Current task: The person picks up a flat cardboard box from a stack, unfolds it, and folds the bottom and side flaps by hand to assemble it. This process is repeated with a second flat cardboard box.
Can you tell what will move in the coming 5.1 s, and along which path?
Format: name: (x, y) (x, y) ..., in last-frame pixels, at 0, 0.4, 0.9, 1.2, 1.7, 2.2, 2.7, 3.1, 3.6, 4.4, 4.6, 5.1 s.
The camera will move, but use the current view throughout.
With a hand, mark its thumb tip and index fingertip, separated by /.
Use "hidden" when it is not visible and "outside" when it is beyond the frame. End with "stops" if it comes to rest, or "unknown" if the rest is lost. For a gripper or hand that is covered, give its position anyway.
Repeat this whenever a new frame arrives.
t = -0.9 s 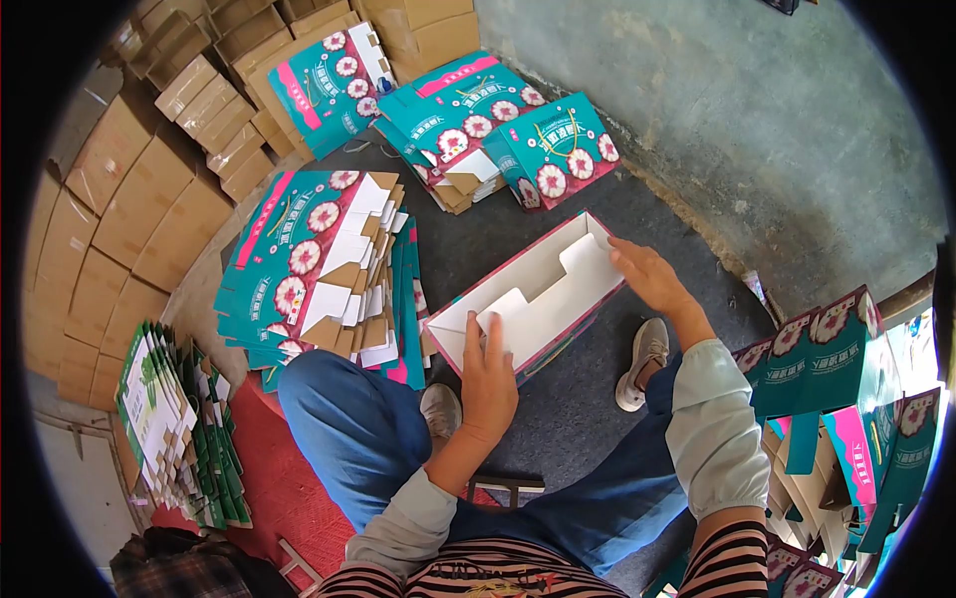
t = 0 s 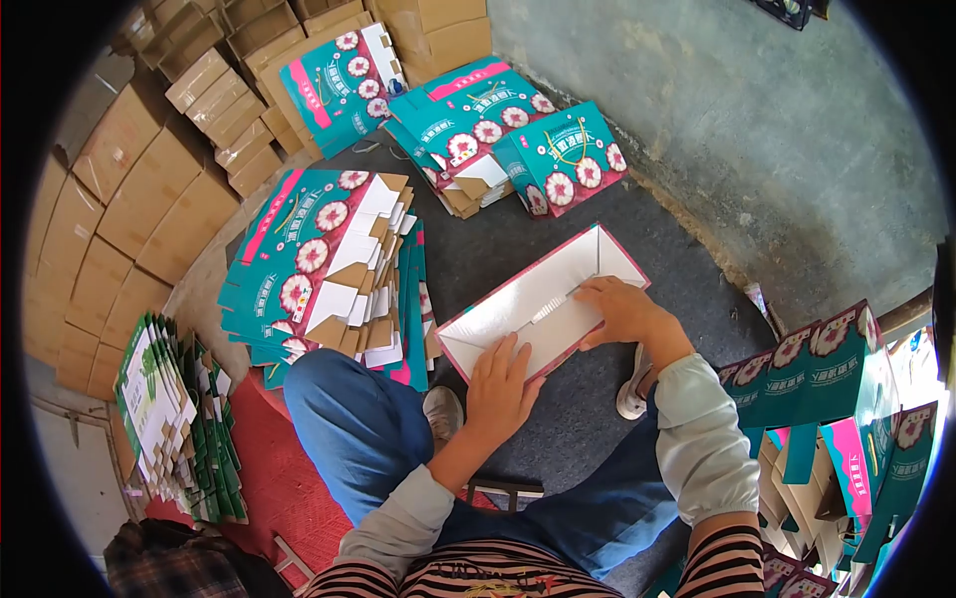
teal and pink cardboard gift box: (542, 308) (539, 315) (530, 252) (560, 327) (558, 355) (545, 335) (551, 331) (547, 326) (555, 322) (550, 327) (547, 327) (542, 329)
left hand: (536, 378)/(522, 343) (426, 331)/(454, 360) (450, 349)/(431, 310) (410, 338)/(432, 333) (471, 358)/(453, 347) (477, 339)/(456, 325) (499, 348)/(477, 337) (497, 345)/(471, 332) (486, 345)/(470, 333) (456, 348)/(458, 342) (465, 349)/(468, 337) (490, 354)/(478, 316)
right hand: (584, 340)/(577, 297) (628, 242)/(626, 248) (686, 237)/(653, 262) (671, 281)/(649, 285) (619, 295)/(624, 302) (620, 316)/(624, 307) (618, 283)/(621, 281) (613, 292)/(618, 280) (627, 259)/(626, 290) (613, 305)/(620, 269) (610, 311)/(612, 270) (592, 319)/(584, 273)

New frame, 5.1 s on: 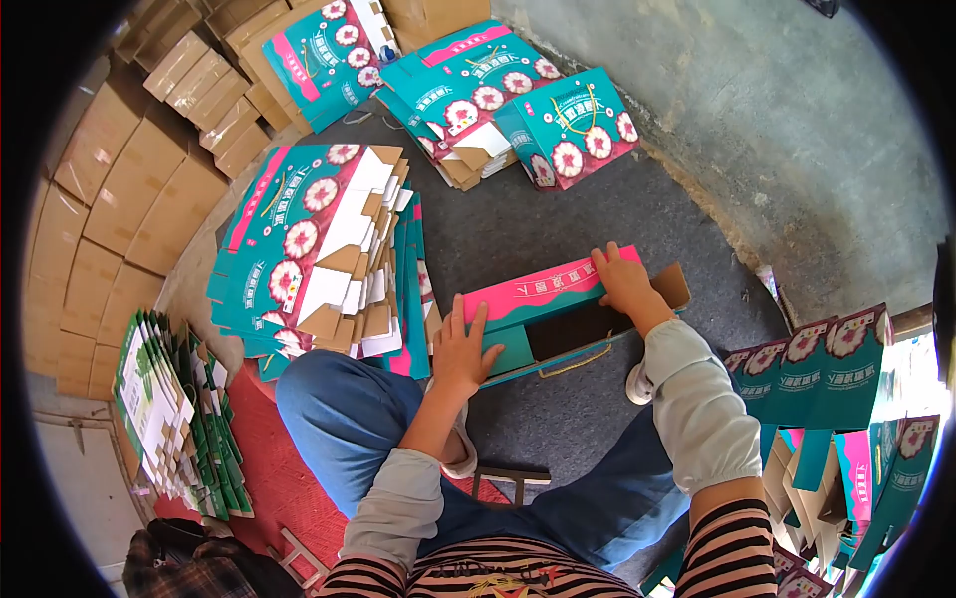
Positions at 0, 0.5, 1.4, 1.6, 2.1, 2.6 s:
left hand: (497, 345)/(483, 304) (496, 347)/(484, 305) (496, 347)/(484, 306) (495, 344)/(465, 304) (486, 340)/(465, 322) (462, 336)/(426, 314)
right hand: (605, 304)/(598, 254) (642, 284)/(645, 293) (624, 311)/(645, 274) (630, 309)/(648, 284) (631, 298)/(645, 288) (625, 286)/(648, 261)

